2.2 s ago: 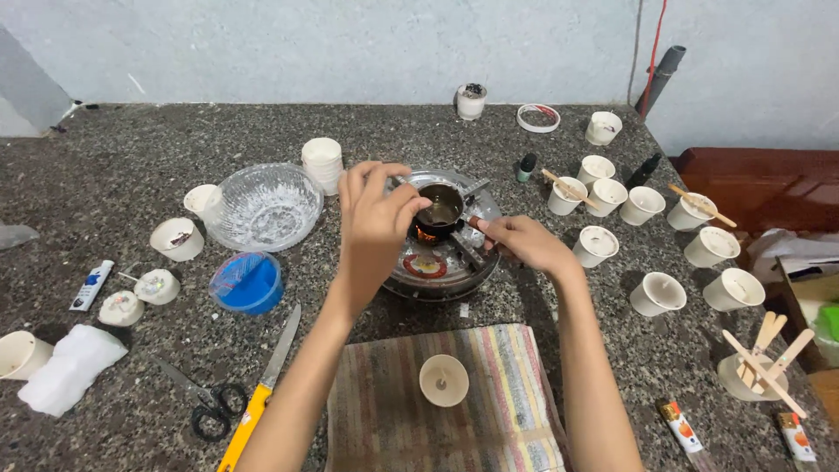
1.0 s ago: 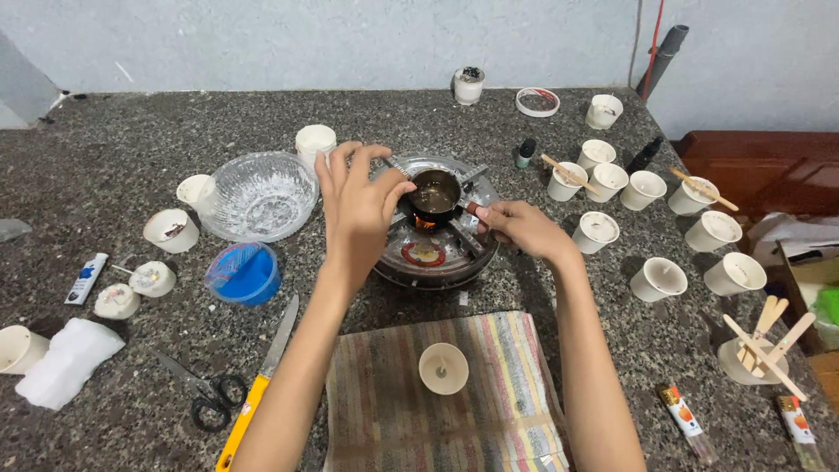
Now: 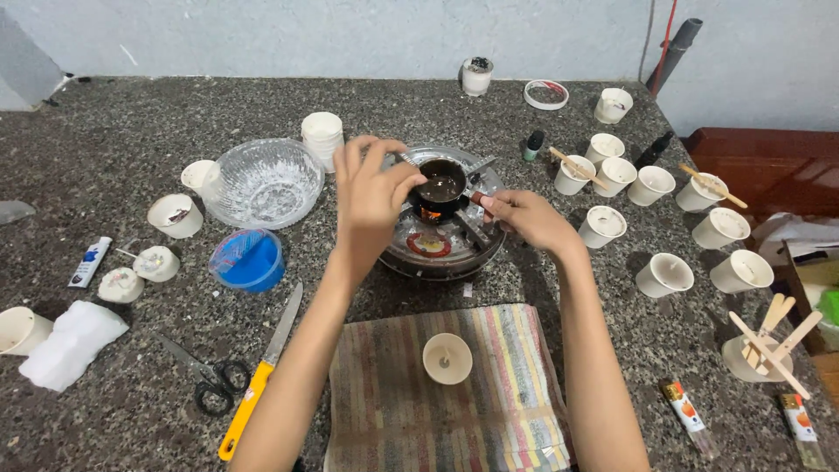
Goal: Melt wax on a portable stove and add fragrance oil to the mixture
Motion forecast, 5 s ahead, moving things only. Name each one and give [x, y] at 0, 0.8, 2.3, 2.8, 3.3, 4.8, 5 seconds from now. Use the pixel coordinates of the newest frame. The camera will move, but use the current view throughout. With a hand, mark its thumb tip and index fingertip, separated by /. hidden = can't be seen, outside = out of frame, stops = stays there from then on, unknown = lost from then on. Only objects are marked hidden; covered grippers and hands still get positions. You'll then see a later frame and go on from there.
left hand: [426, 173]/[416, 183] [420, 165]/[405, 177] [413, 165]/[400, 179] [432, 178]/[418, 190] [405, 162]/[390, 182] [420, 172]/[409, 183] [417, 169]/[404, 181]

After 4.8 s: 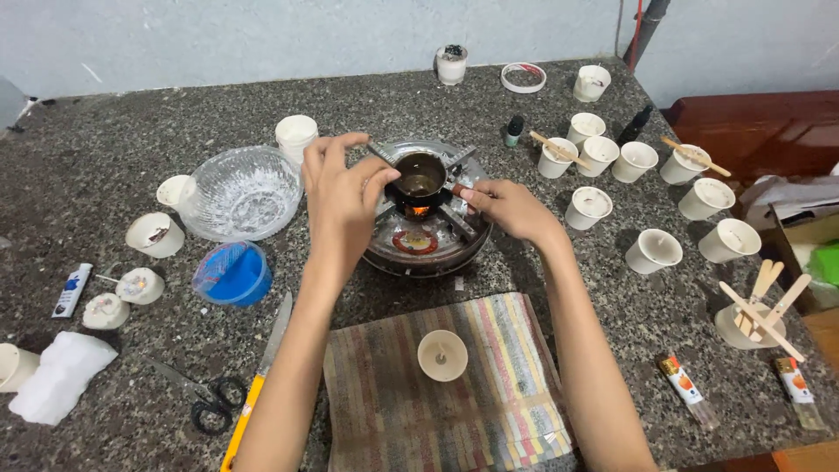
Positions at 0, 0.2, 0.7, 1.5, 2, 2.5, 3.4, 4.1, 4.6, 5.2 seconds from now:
left hand: [397, 170]/[387, 182] [393, 168]/[382, 180] [402, 171]/[396, 184] [396, 168]/[391, 185] [408, 177]/[405, 184] [391, 176]/[385, 185] [396, 172]/[389, 184] [404, 172]/[395, 183] [402, 173]/[392, 182] [397, 172]/[386, 185]

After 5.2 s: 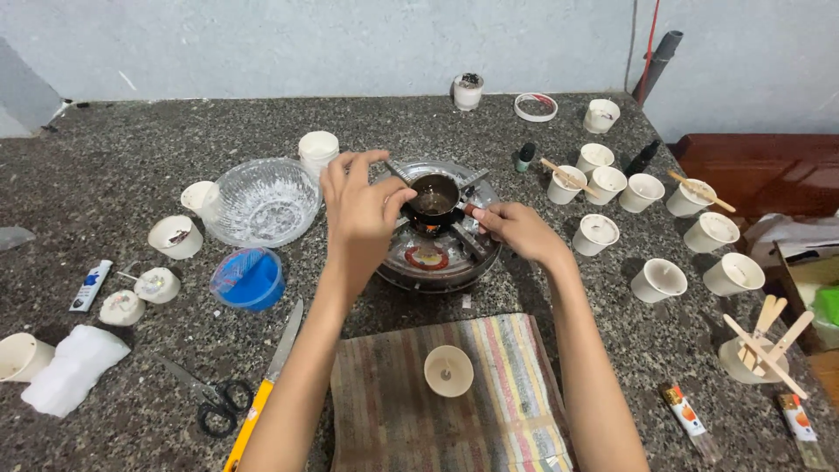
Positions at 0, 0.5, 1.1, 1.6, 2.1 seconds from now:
small black melting pot with wooden handle: [435, 199] [437, 200] [433, 198] [438, 193] [453, 201]
left hand: [415, 191]/[403, 202] [426, 197]/[416, 203] [409, 185]/[400, 198] [402, 174]/[391, 187] [401, 216]/[398, 218]
right hand: [477, 212]/[485, 235] [473, 212]/[480, 234] [475, 211]/[482, 233] [483, 204]/[488, 233] [499, 218]/[505, 248]

